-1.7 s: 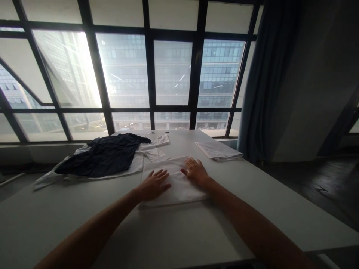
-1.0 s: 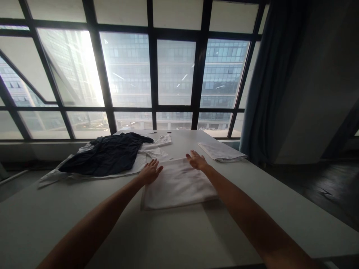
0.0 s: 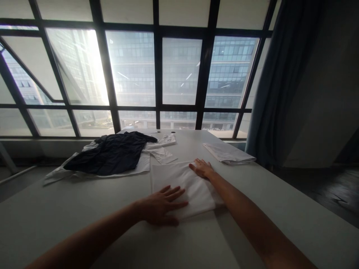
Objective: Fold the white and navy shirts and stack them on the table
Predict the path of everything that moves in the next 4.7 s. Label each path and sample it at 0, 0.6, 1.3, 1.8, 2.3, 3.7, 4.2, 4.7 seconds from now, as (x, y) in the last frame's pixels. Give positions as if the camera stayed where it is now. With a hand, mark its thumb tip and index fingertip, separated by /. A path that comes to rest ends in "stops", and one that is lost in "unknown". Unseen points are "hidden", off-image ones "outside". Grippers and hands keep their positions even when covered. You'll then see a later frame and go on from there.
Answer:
folded white shirt: (182, 188) (185, 188) (192, 171) (209, 140) (223, 148) (229, 148) stops
navy short-sleeved shirt: (112, 152) (112, 152) (112, 152) (112, 152) (112, 152) (121, 152) (154, 179) (168, 188)
left hand: (179, 225)/(190, 203) (165, 184)/(169, 177) (173, 183)/(173, 168) (173, 176)/(175, 171) (174, 174)/(175, 171) (151, 151)/(150, 153) (185, 163)/(183, 173) (155, 171)/(154, 164)
right hand: (189, 164)/(195, 159) (192, 171)/(199, 167) (201, 155)/(202, 152) (215, 126)/(218, 127) (217, 142)/(222, 142) (181, 169)/(180, 161) (181, 167)/(175, 167) (209, 175)/(205, 176)

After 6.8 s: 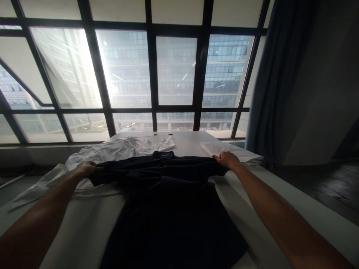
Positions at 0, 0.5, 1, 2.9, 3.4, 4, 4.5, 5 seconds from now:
right hand: (213, 156)/(220, 161) (226, 169)/(219, 164) (225, 163)/(224, 167) unknown

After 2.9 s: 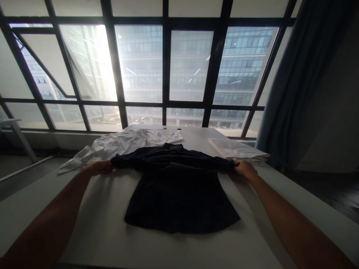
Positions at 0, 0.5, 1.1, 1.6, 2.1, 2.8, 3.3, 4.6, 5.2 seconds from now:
left hand: (113, 167)/(113, 164) (124, 161)/(117, 164) (119, 161)/(114, 165) (127, 158)/(131, 151) (141, 158)/(141, 158) (141, 156)/(142, 155) (140, 154)/(142, 152) (142, 161)/(138, 166) (145, 168)/(148, 159)

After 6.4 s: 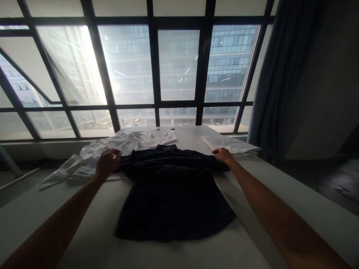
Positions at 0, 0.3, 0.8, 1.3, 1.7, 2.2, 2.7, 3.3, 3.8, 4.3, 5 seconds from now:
left hand: (128, 153)/(127, 151) (204, 158)/(202, 160) (218, 162)/(217, 159) (220, 162)/(219, 158) (218, 160)/(216, 162) (226, 170)/(220, 165) (223, 167)/(221, 163) (219, 177)/(219, 180) (218, 178)/(222, 180) (219, 177)/(223, 177) (222, 172)/(224, 173)
right hand: (215, 156)/(212, 154) (223, 164)/(219, 160) (229, 156)/(224, 153) (229, 157)/(227, 153) (227, 156)/(229, 152) (229, 159)/(228, 150) (225, 158)/(224, 155) (227, 160)/(227, 157) (227, 165)/(221, 160) (226, 166)/(223, 165) (226, 162)/(227, 161)

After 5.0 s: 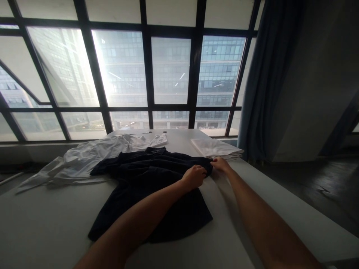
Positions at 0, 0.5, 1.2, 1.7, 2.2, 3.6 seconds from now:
navy short-sleeved shirt: (154, 191) (157, 190) (158, 183) (157, 185) (159, 182) (150, 193)
right hand: (211, 163)/(212, 163) (193, 156)/(195, 156) (182, 147)/(185, 145) (184, 151)/(189, 151) (185, 151)/(190, 150) (220, 218)/(222, 224)

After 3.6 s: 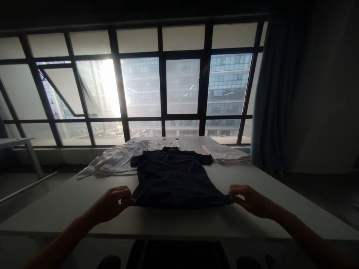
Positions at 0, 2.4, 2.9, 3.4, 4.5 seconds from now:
left hand: (134, 200)/(126, 206) (135, 154)/(132, 154) (136, 156)/(133, 155) (140, 160)/(139, 160) (140, 160)/(139, 160)
right hand: (227, 198)/(230, 205) (215, 159)/(209, 158) (212, 160)/(210, 161) (215, 159)/(211, 160) (213, 158)/(211, 157)

